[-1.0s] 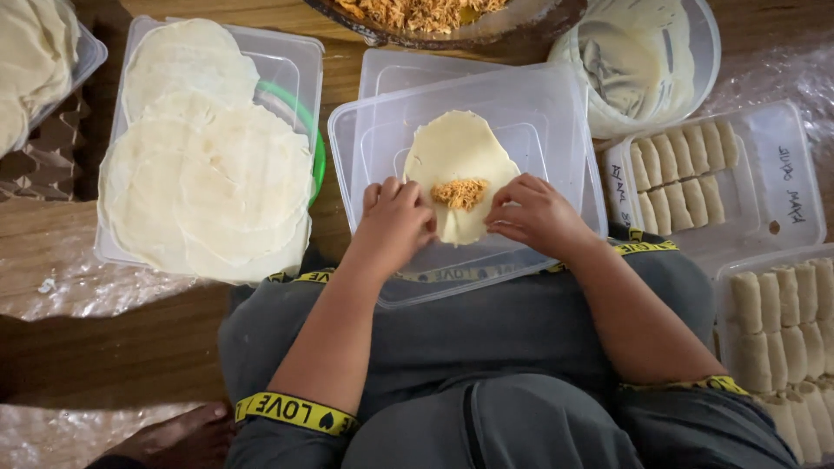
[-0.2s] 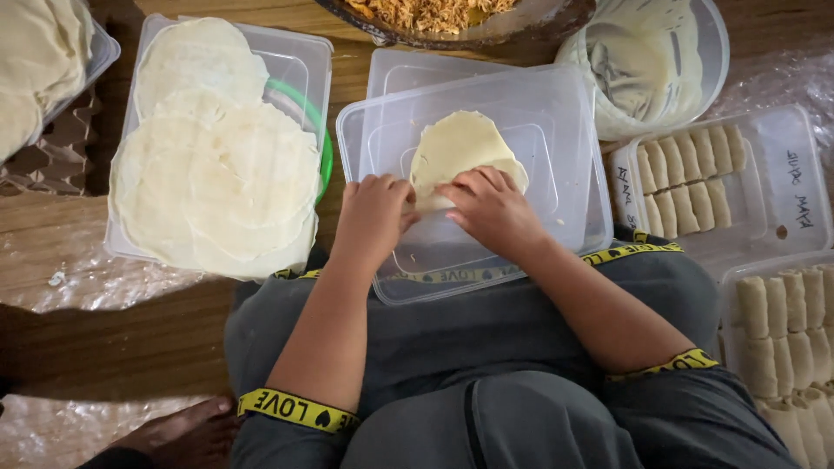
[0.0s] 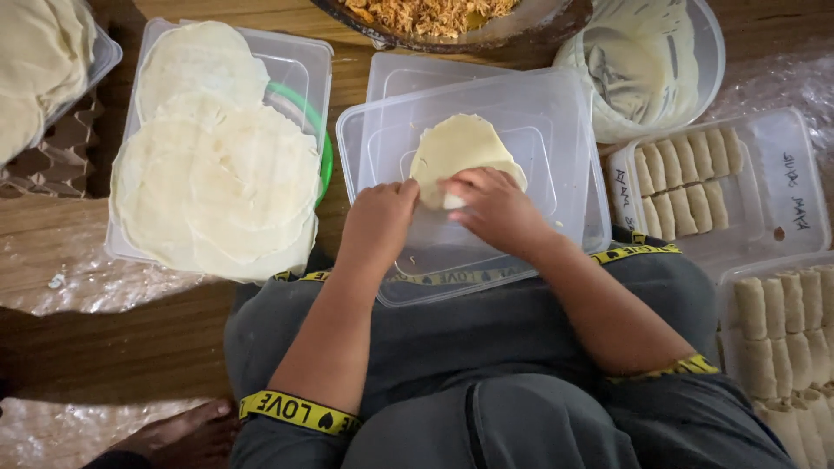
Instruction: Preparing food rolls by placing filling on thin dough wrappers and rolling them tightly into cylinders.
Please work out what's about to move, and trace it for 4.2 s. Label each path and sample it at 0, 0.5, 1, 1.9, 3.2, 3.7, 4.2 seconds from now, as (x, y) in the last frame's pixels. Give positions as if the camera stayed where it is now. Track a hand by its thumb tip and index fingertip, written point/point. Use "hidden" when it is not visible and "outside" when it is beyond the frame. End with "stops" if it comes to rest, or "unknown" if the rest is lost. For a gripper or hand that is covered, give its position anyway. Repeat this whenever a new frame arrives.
dough wrapper with shredded filling (spring roll): (465, 164) (473, 158) (474, 157) (460, 163) (459, 138) (463, 139) (465, 126)
left hand: (414, 201)/(410, 202) (478, 227)/(474, 182) (472, 212)/(469, 194) (457, 213)/(454, 184) (443, 144)/(441, 133) (444, 154)/(446, 134) (458, 149)/(445, 105)
right hand: (458, 213)/(451, 186) (516, 191)/(515, 185) (515, 192)/(510, 187) (477, 190)/(476, 177) (482, 144)/(479, 130) (481, 155)/(479, 131) (477, 145)/(473, 108)

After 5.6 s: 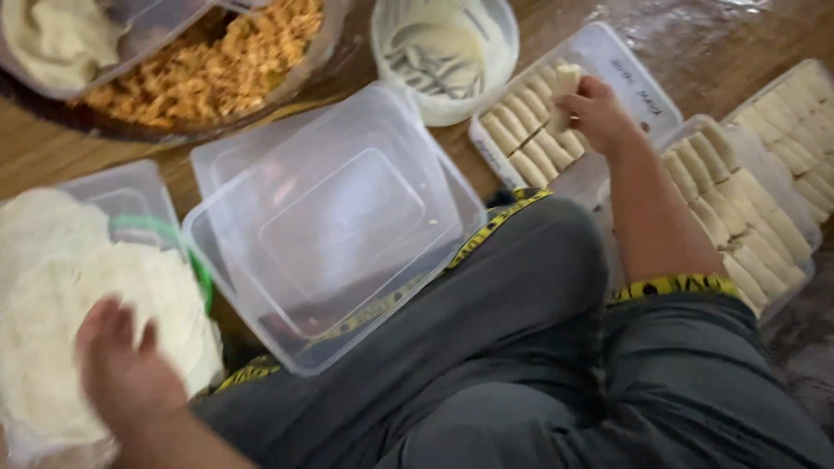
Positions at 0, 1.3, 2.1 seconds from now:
left hand: (106, 327)/(103, 303) (9, 356)/outside (66, 328)/(7, 325)
right hand: (560, 107)/(555, 94) (425, 96)/(410, 81) (41, 315)/(41, 307)

